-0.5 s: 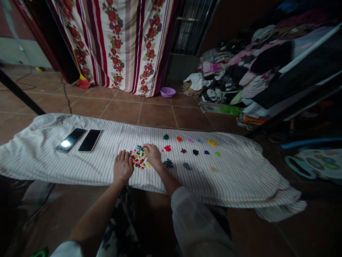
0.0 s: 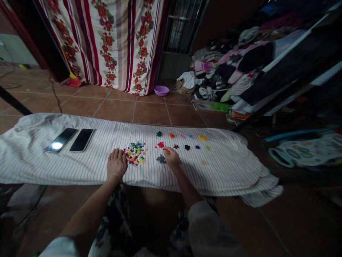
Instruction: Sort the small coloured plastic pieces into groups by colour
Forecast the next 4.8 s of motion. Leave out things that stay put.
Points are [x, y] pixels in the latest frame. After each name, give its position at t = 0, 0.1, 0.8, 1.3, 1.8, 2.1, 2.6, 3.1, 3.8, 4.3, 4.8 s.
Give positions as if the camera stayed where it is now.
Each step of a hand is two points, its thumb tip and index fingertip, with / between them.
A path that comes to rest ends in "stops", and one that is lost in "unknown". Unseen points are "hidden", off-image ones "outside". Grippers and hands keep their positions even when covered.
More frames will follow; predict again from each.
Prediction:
right hand: [165, 151]/[161, 149] [165, 153]/[162, 152] [168, 160]/[162, 153] [168, 161]/[162, 153] [161, 161]/[159, 155] [163, 161]/[160, 156] [162, 162]/[158, 155] [169, 161]/[164, 152] [155, 157]/[151, 153] [144, 154]/[139, 154] [140, 152]/[138, 153]

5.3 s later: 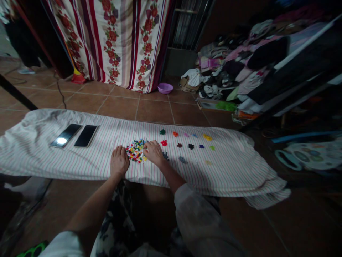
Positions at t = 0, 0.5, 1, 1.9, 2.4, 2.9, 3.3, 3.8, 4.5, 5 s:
small dark grey plastic piece: [144, 147] [166, 152] [168, 155] hidden hidden hidden hidden hidden hidden hidden
small dark grey plastic piece: hidden hidden hidden hidden hidden hidden hidden [145, 142] [148, 144] [159, 144]
right hand: [145, 149]/[144, 149] [168, 154]/[167, 154] [169, 158]/[166, 155] [167, 156]/[163, 154] [154, 151]/[149, 147] [149, 148]/[145, 142] [149, 145]/[145, 143] [147, 145]/[144, 144] [149, 147]/[147, 145] [161, 147]/[157, 144]

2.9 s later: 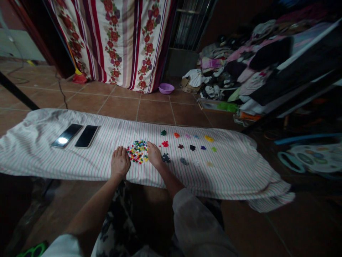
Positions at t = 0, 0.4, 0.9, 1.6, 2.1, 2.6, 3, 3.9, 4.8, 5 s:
small dark grey plastic piece: hidden hidden [145, 142] [149, 145] [160, 145] [164, 153] hidden hidden hidden hidden
right hand: [150, 149]/[146, 143] [149, 146]/[146, 144] [148, 146]/[144, 145] [150, 148]/[147, 145] [162, 148]/[158, 145] [168, 156]/[162, 154] [161, 159]/[161, 157] [161, 159]/[160, 160] [162, 158]/[159, 156] [165, 156]/[161, 151]

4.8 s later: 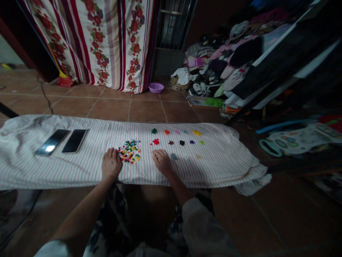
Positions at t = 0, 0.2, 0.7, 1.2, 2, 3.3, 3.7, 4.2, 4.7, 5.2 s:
small dark grey plastic piece: hidden hidden hidden [139, 143] [156, 150] hidden hidden hidden hidden hidden
right hand: [154, 155]/[150, 154] [156, 153]/[152, 149] [144, 146]/[138, 141] [143, 146]/[138, 144] [158, 151]/[154, 150] [156, 156]/[152, 157] [156, 153]/[153, 155] [155, 149]/[149, 148] [154, 147]/[151, 145] [144, 147]/[140, 146]

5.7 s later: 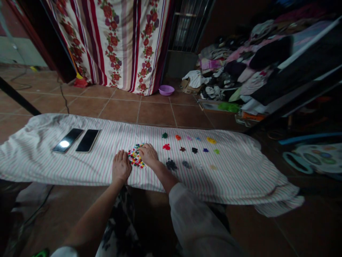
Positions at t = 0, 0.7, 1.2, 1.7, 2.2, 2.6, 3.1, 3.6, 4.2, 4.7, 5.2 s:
small dark grey plastic piece: hidden [139, 147] [148, 151] [169, 159] hidden hidden hidden hidden hidden hidden hidden
small light grey plastic piece: hidden hidden hidden hidden hidden hidden hidden hidden hidden [136, 146] [160, 152]
right hand: [140, 151]/[138, 151] [140, 150]/[138, 149] [150, 156]/[147, 153] [173, 163]/[168, 159] [165, 164]/[162, 161] [164, 163]/[162, 161] [170, 161]/[164, 157] [157, 155]/[153, 153] [138, 150]/[135, 152] [139, 149]/[137, 149] [161, 155]/[158, 153]

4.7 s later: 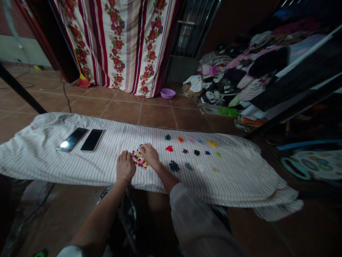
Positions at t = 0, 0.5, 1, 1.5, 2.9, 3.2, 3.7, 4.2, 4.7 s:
small light grey plastic piece: [140, 147] [163, 154] [191, 164] [190, 167] hidden hidden hidden hidden hidden
left hand: [131, 159]/[132, 154] [132, 161]/[132, 155] [131, 168]/[127, 161] [130, 180]/[120, 164] [143, 174]/[129, 161] stops
right hand: [142, 150]/[140, 150] [164, 157]/[162, 155] [193, 167]/[190, 164] [192, 174]/[189, 169] [150, 169]/[147, 164] [152, 163]/[148, 161] [146, 160]/[143, 161] [147, 159]/[144, 159] [147, 158]/[144, 158]

